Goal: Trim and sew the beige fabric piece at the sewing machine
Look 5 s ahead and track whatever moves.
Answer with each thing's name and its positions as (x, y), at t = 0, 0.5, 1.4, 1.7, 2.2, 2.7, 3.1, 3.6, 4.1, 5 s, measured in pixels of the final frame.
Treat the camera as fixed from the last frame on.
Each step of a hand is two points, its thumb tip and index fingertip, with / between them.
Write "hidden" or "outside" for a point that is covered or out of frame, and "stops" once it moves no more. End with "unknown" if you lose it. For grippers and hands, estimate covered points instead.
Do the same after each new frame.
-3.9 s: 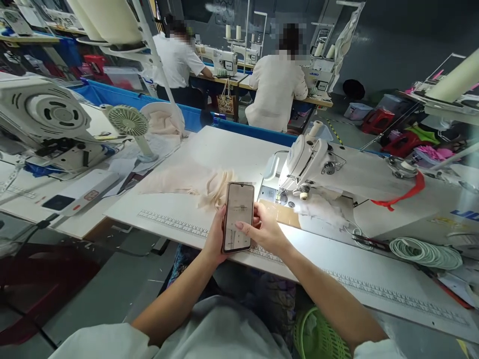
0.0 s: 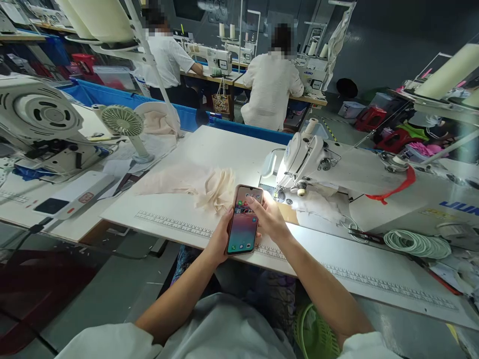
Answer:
smartphone: (245, 219) (236, 217) (229, 217) (222, 195) (235, 183) (230, 186) stops
left hand: (235, 207)/(245, 201) (225, 203)/(246, 200) (215, 205)/(237, 201) (206, 184)/(228, 174) (222, 174)/(240, 167) (214, 174)/(237, 166) (214, 177)/(236, 169) (216, 177)/(241, 172) stops
right hand: (247, 195)/(247, 195) (247, 202)/(242, 208) (237, 217)/(235, 202) (227, 230)/(229, 216) (231, 216)/(238, 211) (233, 225)/(234, 216) (230, 222)/(231, 215) (231, 222)/(234, 224) (229, 222)/(234, 231) (227, 220)/(234, 231)

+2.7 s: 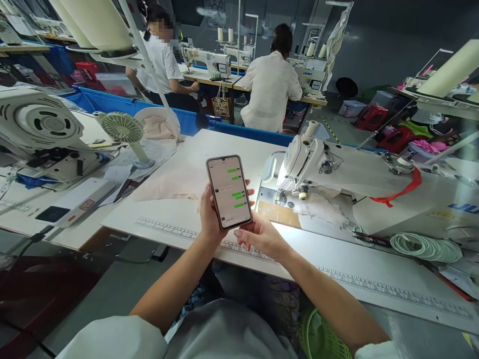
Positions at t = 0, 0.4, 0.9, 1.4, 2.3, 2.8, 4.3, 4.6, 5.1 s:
left hand: (212, 181)/(236, 172) (212, 184)/(235, 175) (214, 184)/(240, 177) stops
right hand: (233, 233)/(234, 223) (230, 230)/(231, 221) (231, 230)/(234, 231) (229, 230)/(235, 239) (227, 228)/(234, 239) stops

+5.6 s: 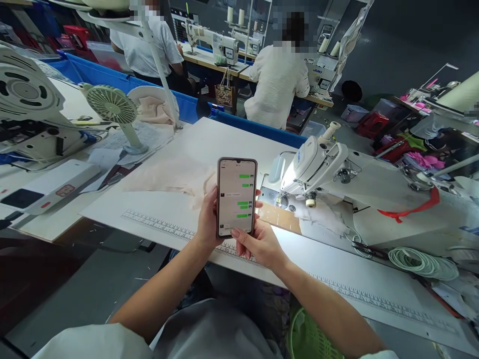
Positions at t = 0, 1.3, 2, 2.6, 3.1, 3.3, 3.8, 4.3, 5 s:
right hand: (231, 230)/(236, 244) (232, 231)/(236, 251) (236, 228)/(237, 251) (247, 219)/(238, 249) (247, 219)/(239, 250) (248, 219)/(239, 251) (251, 215)/(239, 246) (252, 214)/(240, 244) (254, 212)/(240, 243)

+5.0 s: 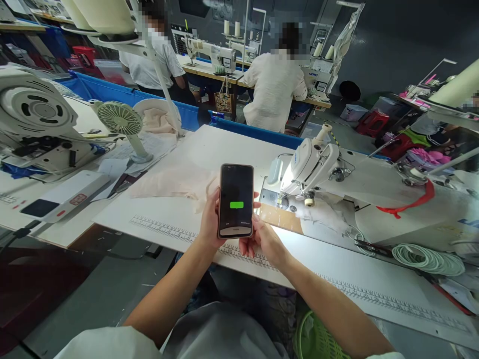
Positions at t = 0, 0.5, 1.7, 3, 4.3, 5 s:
smartphone: (236, 201) (238, 203) (242, 208) (240, 205) (252, 214) (254, 215)
left hand: (224, 185)/(247, 183) (227, 189)/(245, 187) (232, 189)/(248, 191) (233, 193)/(253, 193) (248, 197)/(261, 199) (247, 195)/(263, 200)
right hand: (254, 212)/(241, 242) (263, 211)/(256, 218) (264, 219)/(252, 207) (238, 242)/(239, 239) (260, 206)/(254, 201) (267, 202)/(263, 210)

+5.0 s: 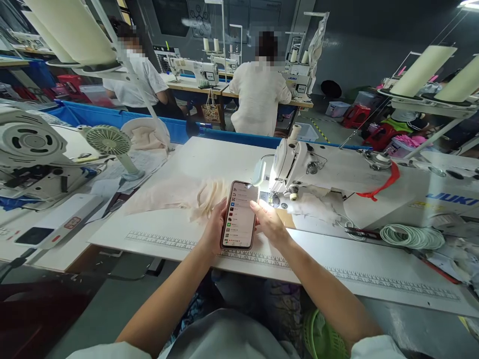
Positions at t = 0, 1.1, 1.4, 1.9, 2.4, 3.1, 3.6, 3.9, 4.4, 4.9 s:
smartphone: (240, 214) (238, 213) (237, 212) (236, 212) (236, 212) (236, 213) (235, 212) stops
left hand: (231, 196)/(249, 200) (228, 194)/(246, 197) (227, 194)/(245, 198) (226, 195)/(244, 197) (229, 196)/(243, 194) (228, 195)/(246, 200) (227, 194)/(242, 196) (224, 194)/(240, 195) (221, 193)/(238, 195) (225, 193)/(236, 192)
right hand: (250, 201)/(249, 209) (251, 202)/(251, 212) (250, 202)/(249, 212) (250, 201)/(248, 211) (243, 209)/(243, 210) (248, 203)/(251, 215) (245, 206)/(244, 210) (244, 209)/(240, 204) (230, 246)/(242, 191) (248, 207)/(240, 199)

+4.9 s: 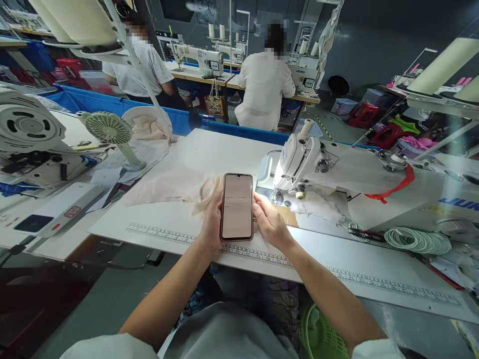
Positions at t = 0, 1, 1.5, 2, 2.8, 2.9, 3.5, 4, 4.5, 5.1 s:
left hand: (230, 189)/(242, 188) (236, 194)/(251, 194) (236, 193)/(250, 194) (228, 190)/(245, 189) (219, 186)/(244, 188) (218, 186)/(244, 187) (218, 186)/(243, 187) (221, 191)/(243, 189) (218, 190)/(236, 190) (219, 190)/(236, 193)
right hand: (254, 204)/(245, 195) (245, 209)/(245, 202) (248, 206)/(245, 203) (249, 208)/(246, 211) (235, 239)/(234, 235) (235, 242)/(234, 236) (231, 242)/(230, 238) (236, 224)/(235, 233) (251, 220)/(240, 210) (251, 219)/(240, 209)

